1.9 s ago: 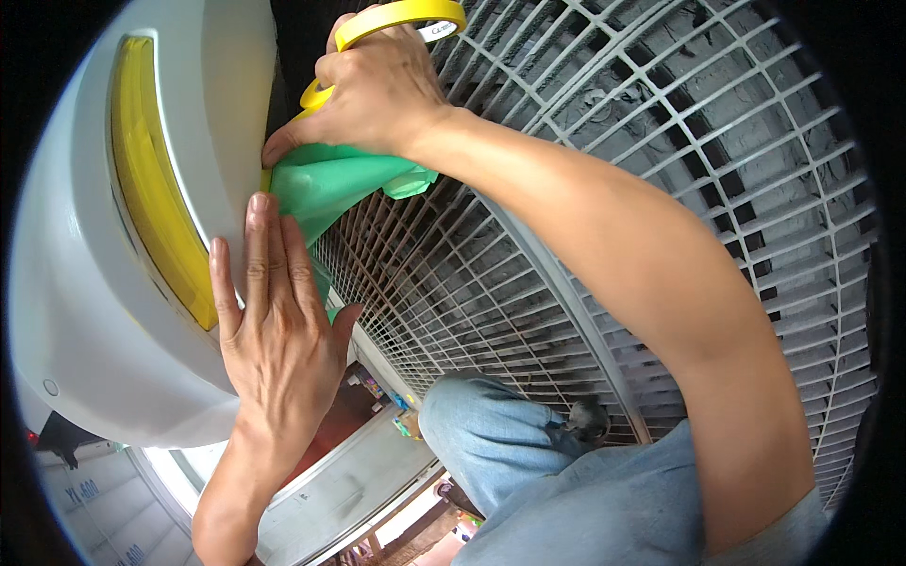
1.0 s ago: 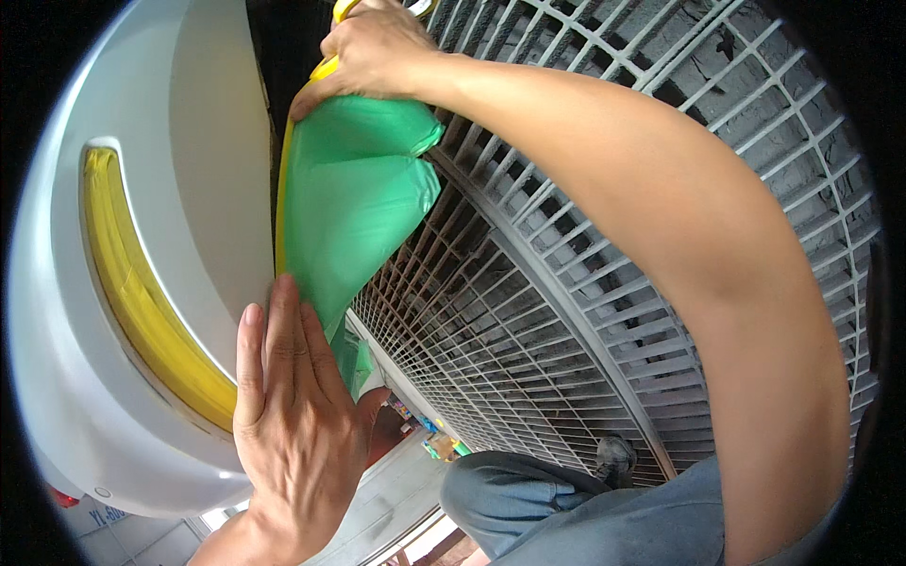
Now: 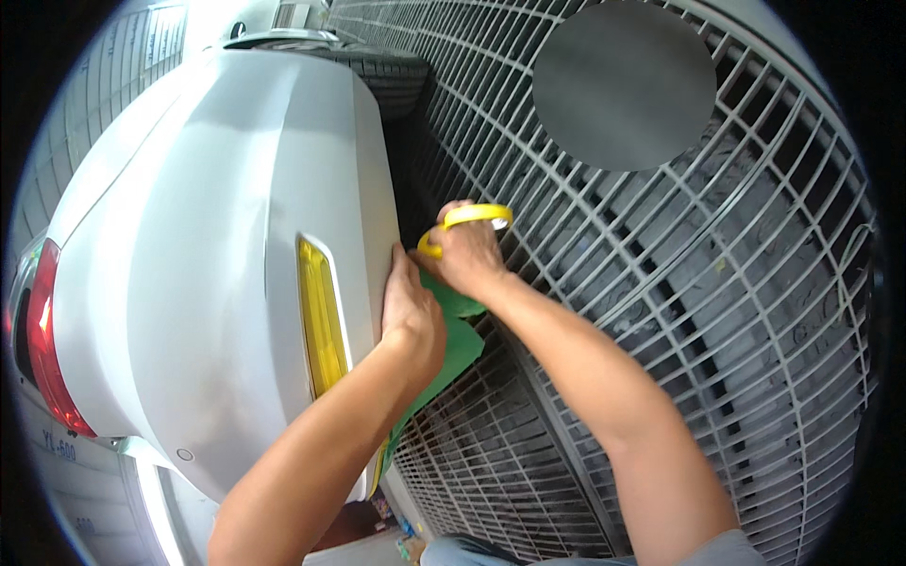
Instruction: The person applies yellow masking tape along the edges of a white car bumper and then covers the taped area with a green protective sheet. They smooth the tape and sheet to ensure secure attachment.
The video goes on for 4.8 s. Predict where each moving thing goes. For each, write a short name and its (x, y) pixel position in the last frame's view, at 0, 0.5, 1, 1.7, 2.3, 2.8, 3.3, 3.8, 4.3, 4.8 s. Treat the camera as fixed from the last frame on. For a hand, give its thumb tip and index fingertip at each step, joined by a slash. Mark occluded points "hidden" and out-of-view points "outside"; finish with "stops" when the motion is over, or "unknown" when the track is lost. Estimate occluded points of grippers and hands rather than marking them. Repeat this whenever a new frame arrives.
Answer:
yellow masking tape roll: (477, 218) (521, 236) (538, 230) hidden hidden (540, 244) (456, 282) (456, 293) (474, 363) (439, 422)
green masking film roll with yellow end: (430, 248) (468, 246) (484, 241) (792, 134) hidden hidden hidden hidden hidden hidden
green protective plastic sheet: (453, 340) (464, 345) (476, 331) (469, 324) (434, 337) (434, 337) (411, 358) (412, 363) (426, 346) (442, 349)
left hand: (413, 338)/(407, 308) (434, 301)/(432, 281) (456, 267)/(455, 275) (445, 266)/(440, 266) (560, 346)/(543, 310) (503, 390)/(490, 368) (489, 410)/(480, 394) (490, 418)/(485, 404) (396, 446)/(421, 421) (411, 439)/(419, 431)
right hand: (415, 256)/(434, 243) (444, 240)/(470, 245) (457, 233)/(486, 250) (789, 100)/(814, 118) unknown

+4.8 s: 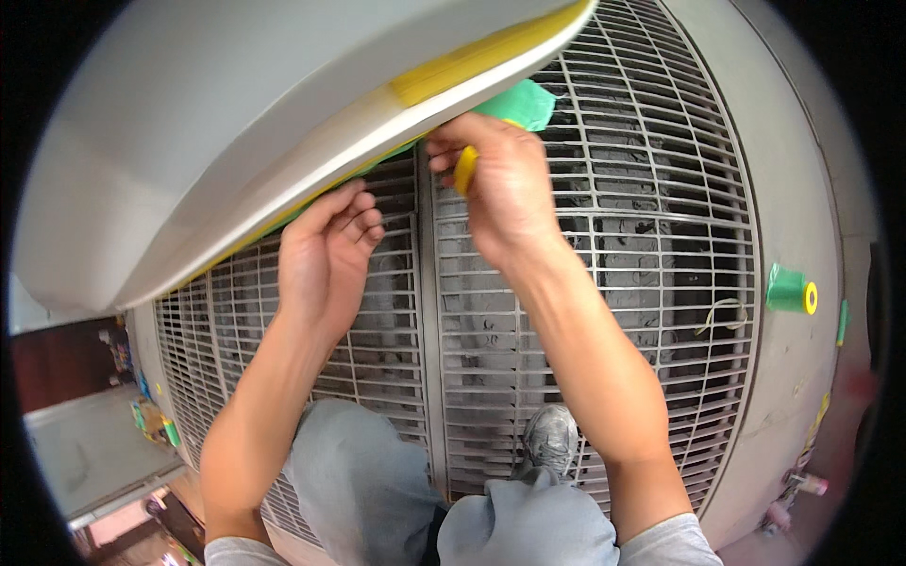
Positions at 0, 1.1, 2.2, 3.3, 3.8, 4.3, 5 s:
yellow masking tape roll: (469, 167) (514, 171) (526, 169) (531, 75) (508, 70) (487, 46) (501, 139)
green protective plastic sheet: (512, 108) (411, 162) (399, 144) (371, 120) (349, 113) (323, 115) (396, 116)
left hand: (342, 189)/(358, 184) (359, 189)/(360, 186) (382, 177)/(366, 175) (413, 292)/(410, 250) (454, 38)/(535, 31) (465, 16)/(517, 9) (518, 39)/(533, 32)
right hand: (439, 124)/(430, 133) (451, 168)/(455, 178) (456, 122)/(481, 120) (476, 43)/(469, 38) (457, 30)/(447, 33) (441, 12)/(435, 17) (474, 98)/(465, 105)

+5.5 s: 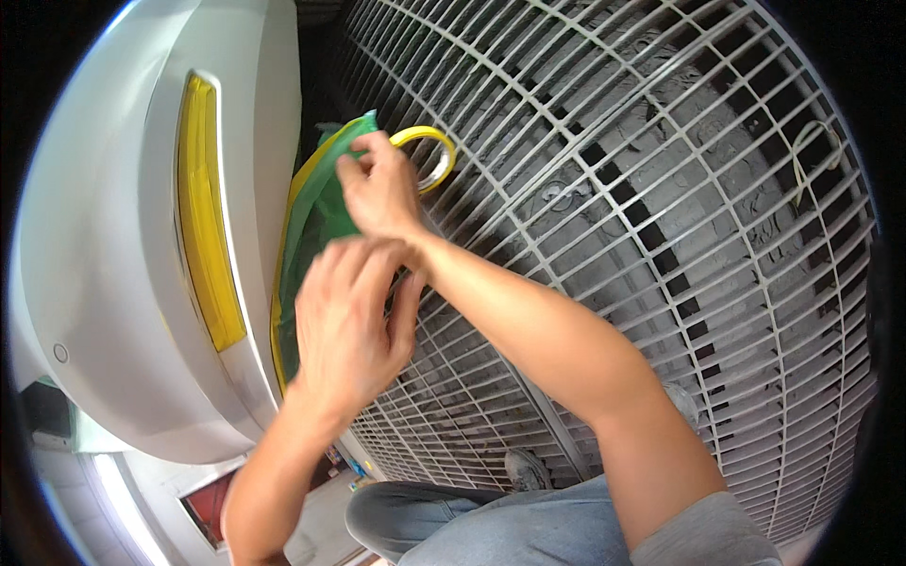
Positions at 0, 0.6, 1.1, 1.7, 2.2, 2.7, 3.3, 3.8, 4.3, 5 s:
yellow masking tape roll: (420, 158) (407, 150) (403, 149) (368, 202) (349, 204) (333, 201) (415, 185) (446, 206) (411, 186) (380, 204)
green protective plastic sheet: (320, 212) (344, 243) (320, 245) (293, 310) (296, 329) (288, 288) (315, 236) (318, 239) (291, 286) (286, 259)
left hand: (404, 279)/(399, 249) (326, 224)/(326, 196) (305, 130)/(297, 122) (309, 124)/(300, 123) (286, 125)/(288, 125) (277, 120)/(290, 103) (319, 133)/(328, 119) (290, 124)/(294, 126) (287, 108)/(293, 102) (275, 124)/(293, 80)
right hand: (342, 161)/(354, 154) (337, 145)/(356, 120) (340, 146)/(346, 133) (306, 234)/(307, 193) (289, 241)/(291, 189) (323, 218)/(348, 177) (362, 172)/(399, 140) (396, 174)/(392, 184) (340, 195)/(358, 161) (346, 209)/(369, 159)

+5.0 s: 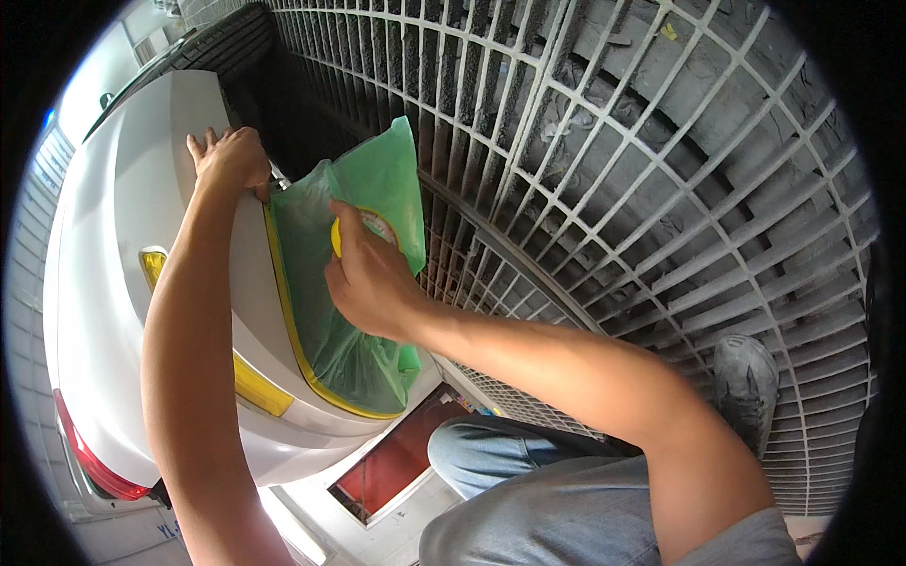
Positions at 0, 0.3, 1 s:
yellow masking tape roll: (364, 233) (390, 199) (337, 195)
left hand: (252, 196)/(247, 146) (255, 174)/(253, 146) (327, 182)/(325, 181)
right hand: (334, 256)/(333, 197) (340, 248)/(339, 183) (319, 217)/(353, 158)

